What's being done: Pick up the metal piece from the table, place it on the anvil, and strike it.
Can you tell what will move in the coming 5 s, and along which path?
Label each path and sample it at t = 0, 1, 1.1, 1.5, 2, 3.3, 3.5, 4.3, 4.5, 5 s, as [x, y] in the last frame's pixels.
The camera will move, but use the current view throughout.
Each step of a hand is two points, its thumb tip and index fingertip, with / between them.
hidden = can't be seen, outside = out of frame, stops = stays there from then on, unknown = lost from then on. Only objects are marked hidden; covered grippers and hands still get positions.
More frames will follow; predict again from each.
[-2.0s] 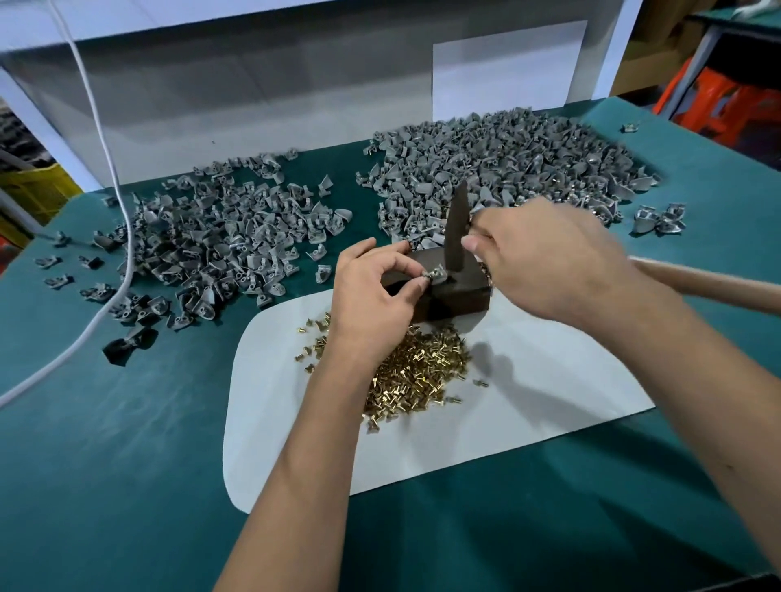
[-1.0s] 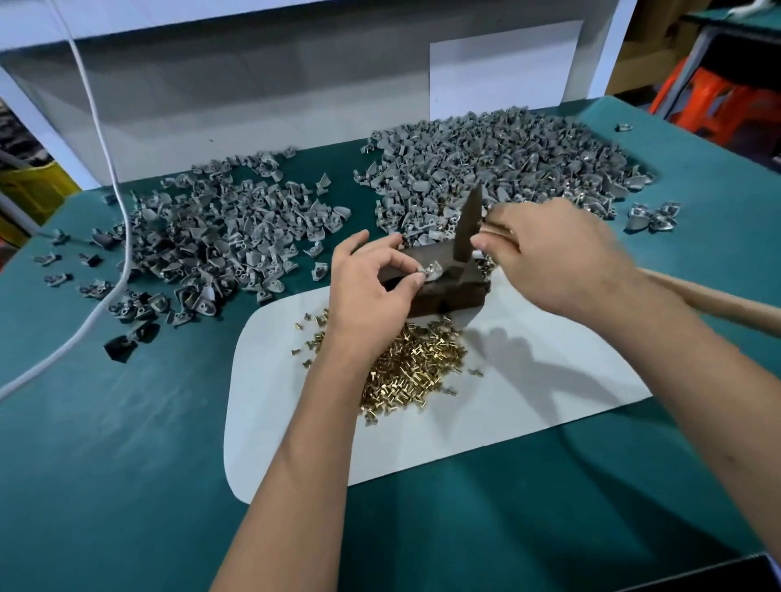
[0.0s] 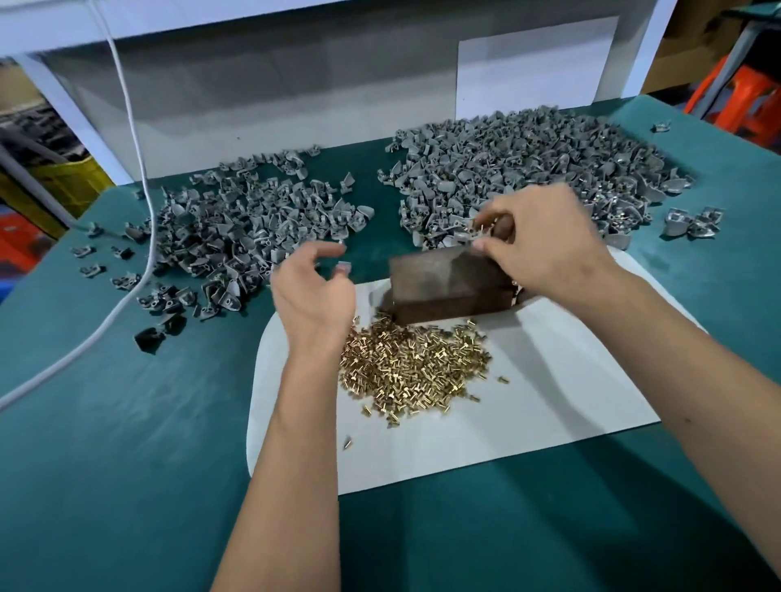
hammer with wooden handle: [572, 300] [651, 339] stops
small grey metal piece: hidden hidden [261, 246] [276, 244] [348, 220] [448, 251] [447, 253] [445, 261] [445, 259] [455, 252]
left hand: [337, 265]/[344, 243] [263, 250]/[266, 247] [260, 253]/[248, 243] [284, 255]/[276, 245] [345, 238]/[337, 216] [446, 277]/[440, 240] [445, 276]/[439, 239] [447, 284]/[440, 251] [447, 281]/[440, 248] [454, 278]/[444, 244]
right hand: [470, 241]/[473, 219] [301, 316]/[325, 306] [309, 320]/[322, 314] [349, 315]/[336, 321] [367, 275]/[360, 289] [459, 260]/[469, 236] [458, 257]/[471, 236] [465, 267]/[464, 263] [462, 264]/[461, 252] [474, 249]/[470, 247]

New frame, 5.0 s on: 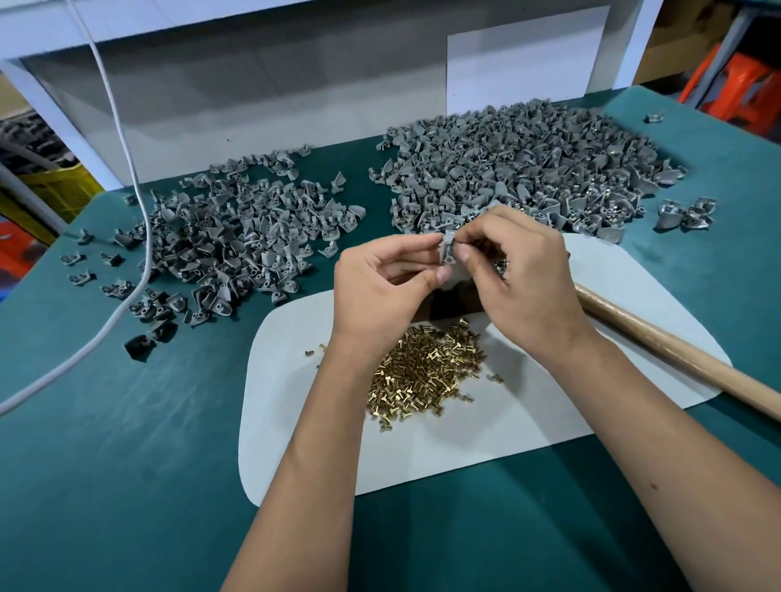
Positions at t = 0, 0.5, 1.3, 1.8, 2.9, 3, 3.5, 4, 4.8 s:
hammer with wooden handle: [644, 333] [644, 333] [540, 273] [477, 209] [465, 199] [469, 192] [462, 202] [530, 220] [647, 310]
small grey metal piece: [447, 250] [450, 257] [444, 270] [445, 269] [445, 269] [445, 268] [444, 268] [445, 271] [430, 257]
left hand: [446, 277]/[435, 243] [451, 276]/[461, 252] [431, 266]/[441, 254] [434, 274]/[436, 267] [433, 274]/[435, 266] [431, 275]/[434, 266] [431, 273]/[435, 266] [431, 271]/[441, 266] [416, 251]/[425, 257]
right hand: [465, 246]/[461, 245] [471, 256]/[465, 255] [556, 292]/[594, 303] [485, 216]/[507, 251] [474, 196]/[504, 226] [476, 198]/[484, 227] [471, 199]/[493, 221] [527, 239]/[558, 243] [429, 265]/[436, 261]

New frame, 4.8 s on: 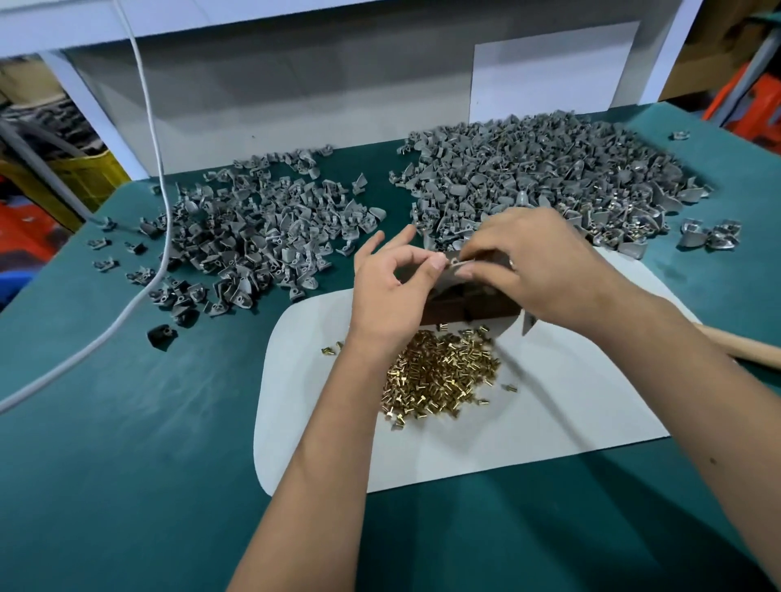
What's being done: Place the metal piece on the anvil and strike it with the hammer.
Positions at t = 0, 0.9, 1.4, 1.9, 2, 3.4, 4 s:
small grey metal piece: hidden hidden [301, 261] [449, 266] [459, 267] [456, 278] [469, 257]
small brass rivet: hidden hidden hidden [474, 259] [470, 266] [463, 281] hidden
left hand: [439, 256]/[448, 262] [287, 283]/[289, 281] [314, 255]/[292, 256] [467, 282]/[456, 243] [472, 290]/[459, 237] [482, 298]/[457, 255] [478, 281]/[462, 247]
right hand: [452, 270]/[459, 267] [318, 344]/[314, 329] [364, 327]/[360, 334] [482, 260]/[468, 250] [475, 270]/[469, 254] [477, 285]/[468, 269] [481, 257]/[479, 258]

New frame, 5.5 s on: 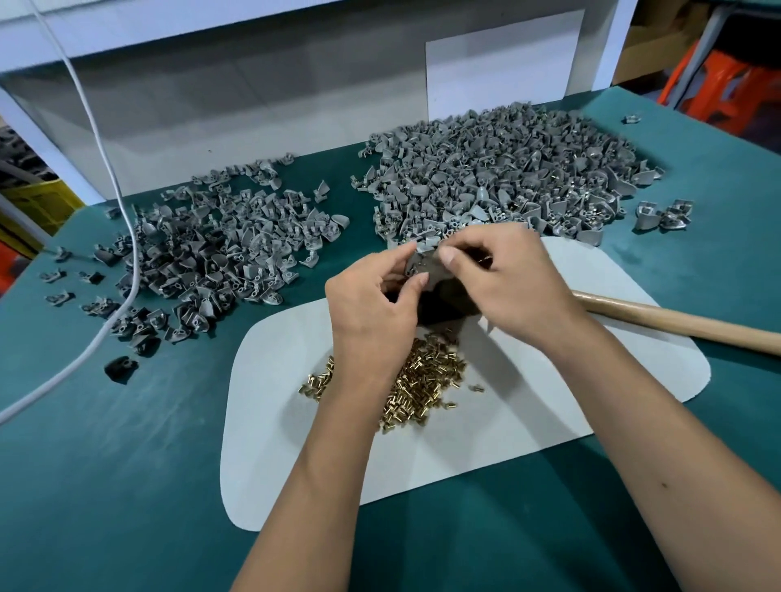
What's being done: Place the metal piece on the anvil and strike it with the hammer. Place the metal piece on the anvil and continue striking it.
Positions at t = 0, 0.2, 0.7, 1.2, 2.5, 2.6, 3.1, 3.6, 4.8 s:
hammer with wooden handle: [635, 312] [509, 288] [508, 223] [430, 234] [438, 227] [451, 181] [520, 259] [621, 323] [621, 323]
small grey metal piece: [417, 262] [424, 262] [423, 276] [418, 279] [425, 274] [425, 274] [422, 276] [417, 273] hidden
left hand: [423, 279]/[411, 236] [421, 274]/[417, 257] [413, 278]/[410, 270] [410, 279]/[413, 274] [412, 281]/[415, 276] [413, 279]/[414, 276] [411, 281]/[415, 278] [403, 278]/[411, 277] [258, 267]/[251, 280]
right hand: [443, 250]/[433, 259] [515, 265]/[526, 262] [524, 230]/[536, 253] [440, 234]/[448, 246] [452, 220]/[464, 233] [455, 199]/[468, 213] [528, 275]/[548, 264] [415, 283]/[414, 259] [310, 361]/[298, 369]

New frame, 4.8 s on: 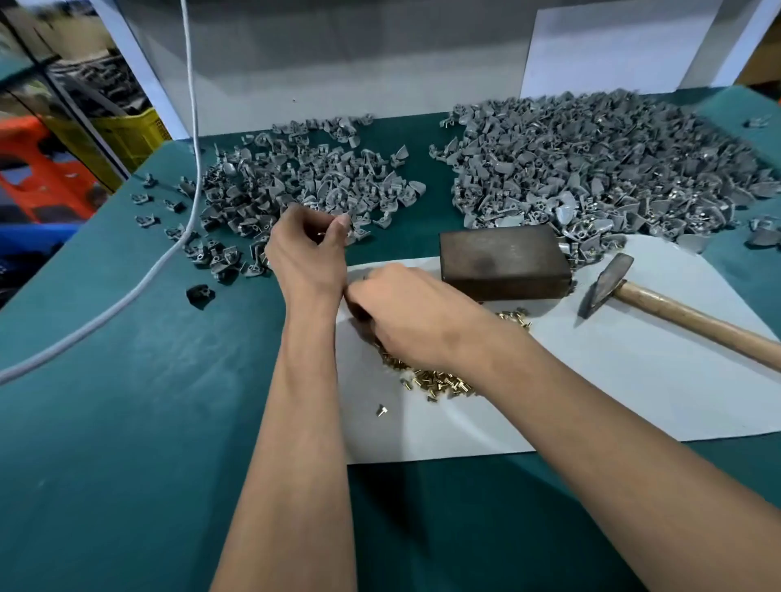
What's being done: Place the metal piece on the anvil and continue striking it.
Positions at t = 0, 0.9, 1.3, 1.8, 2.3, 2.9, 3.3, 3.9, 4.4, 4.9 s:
hammer with wooden handle: [683, 316] [683, 316] [683, 316] [683, 316] [683, 316] [683, 316] [683, 316] [683, 316] [683, 316] [632, 253]
small grey metal piece: hidden [497, 223] [510, 232] [511, 235] [512, 245] [512, 227] [520, 226] [524, 241] [506, 238] [505, 256]
small brass rivet: hidden [529, 226] [518, 232] [515, 238] hidden hidden hidden hidden hidden hidden
left hand: [343, 217]/[334, 230] [500, 247]/[492, 216] [513, 256]/[503, 227] [508, 262]/[504, 226] [508, 270]/[507, 238] [502, 246]/[504, 221] [517, 250]/[510, 218] [518, 259]/[522, 239] [515, 252]/[509, 215] [493, 253]/[499, 245]
right hand: [384, 317]/[374, 322] [533, 229]/[533, 217] [521, 228]/[519, 222] [521, 234]/[516, 228] [525, 243]/[518, 242] [534, 231]/[530, 225] [543, 225]/[540, 226] [546, 240]/[541, 241] [572, 225]/[570, 231] [632, 254]/[651, 277]

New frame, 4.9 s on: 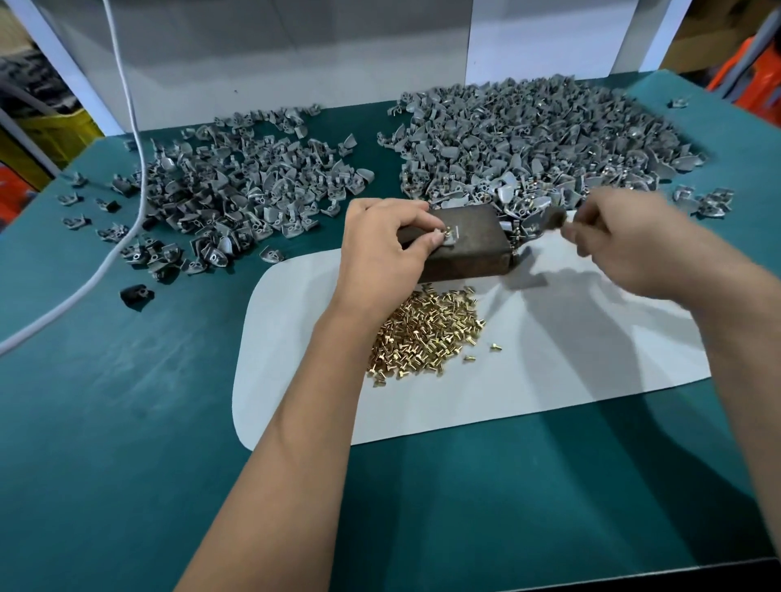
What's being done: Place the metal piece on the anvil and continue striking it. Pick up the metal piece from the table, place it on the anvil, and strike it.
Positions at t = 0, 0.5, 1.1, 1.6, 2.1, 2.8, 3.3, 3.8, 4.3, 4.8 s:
hammer with wooden handle: [555, 220] [502, 118] [480, 167] [467, 185] [490, 102] [551, 241] [538, 278] stops
small brass rivet: hidden hidden hidden hidden hidden hidden hidden [332, 403] [334, 400] [335, 302]
left hand: [437, 233]/[442, 225] [433, 237]/[437, 233] [434, 241]/[438, 237] [433, 241]/[439, 237] [433, 239]/[437, 237] [431, 230]/[441, 234] [426, 229]/[434, 234] [268, 242]/[257, 243] [264, 243]/[276, 230] [279, 210]/[267, 212]
right hand: [566, 226]/[584, 247] [509, 129]/[502, 164] [488, 161]/[508, 187] [468, 193]/[487, 215] [491, 127]/[495, 153] [554, 260]/[572, 263] [434, 234]/[427, 213] [465, 170]/[477, 142] [328, 402]/[317, 396] [330, 300]/[316, 308]

